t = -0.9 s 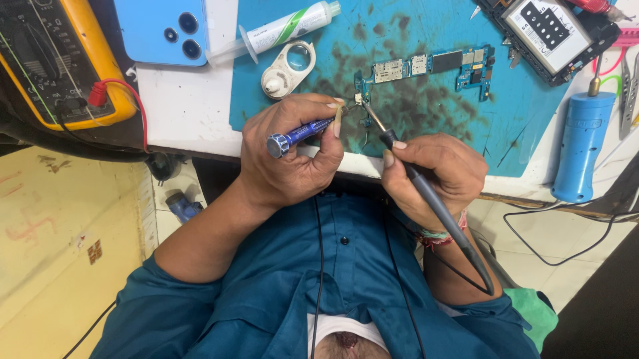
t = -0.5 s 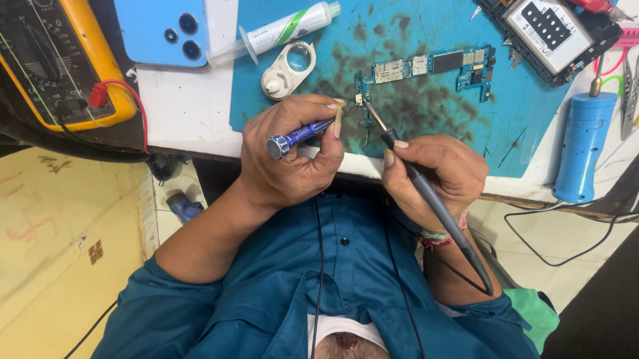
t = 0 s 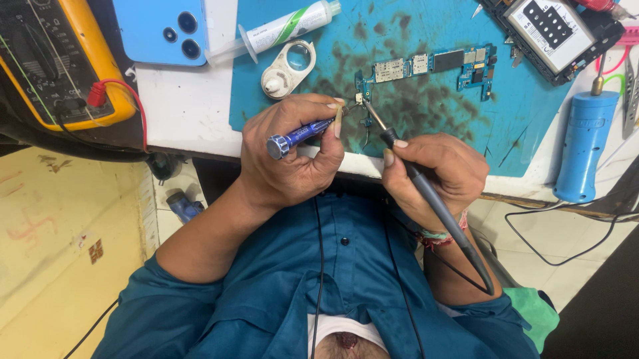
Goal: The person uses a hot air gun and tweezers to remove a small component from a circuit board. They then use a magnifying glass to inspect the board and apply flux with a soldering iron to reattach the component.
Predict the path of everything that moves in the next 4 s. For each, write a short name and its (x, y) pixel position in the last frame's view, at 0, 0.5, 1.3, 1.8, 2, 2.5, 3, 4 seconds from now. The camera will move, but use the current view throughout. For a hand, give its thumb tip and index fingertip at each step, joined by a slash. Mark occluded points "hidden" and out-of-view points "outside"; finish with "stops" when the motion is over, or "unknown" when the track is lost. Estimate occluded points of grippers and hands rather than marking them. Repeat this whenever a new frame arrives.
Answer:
grey soldering iron: (417, 179) (435, 181) (425, 206) (436, 227) (447, 216) (394, 163) (380, 187) (443, 210)
blue precision screwdriver: (308, 131) (305, 128) (307, 125) (305, 133) (303, 133) (271, 122) (268, 126) hidden
blue phone circuit board: (425, 64) (425, 64) (425, 64) (425, 64) (425, 64) (425, 64) (395, 70) (362, 86)
left hand: (339, 124)/(327, 110) (336, 122)/(326, 108) (335, 119)/(327, 106) (336, 125)/(326, 108) (333, 123)/(322, 109) (301, 119)/(285, 102) (295, 122)/(279, 104) (318, 11)/outside
right hand: (389, 152)/(402, 146) (414, 151)/(428, 144) (402, 167)/(409, 160) (407, 184)/(411, 180) (417, 169)/(422, 160) (358, 130)/(385, 108) (356, 148)/(361, 140) (421, 169)/(450, 142)

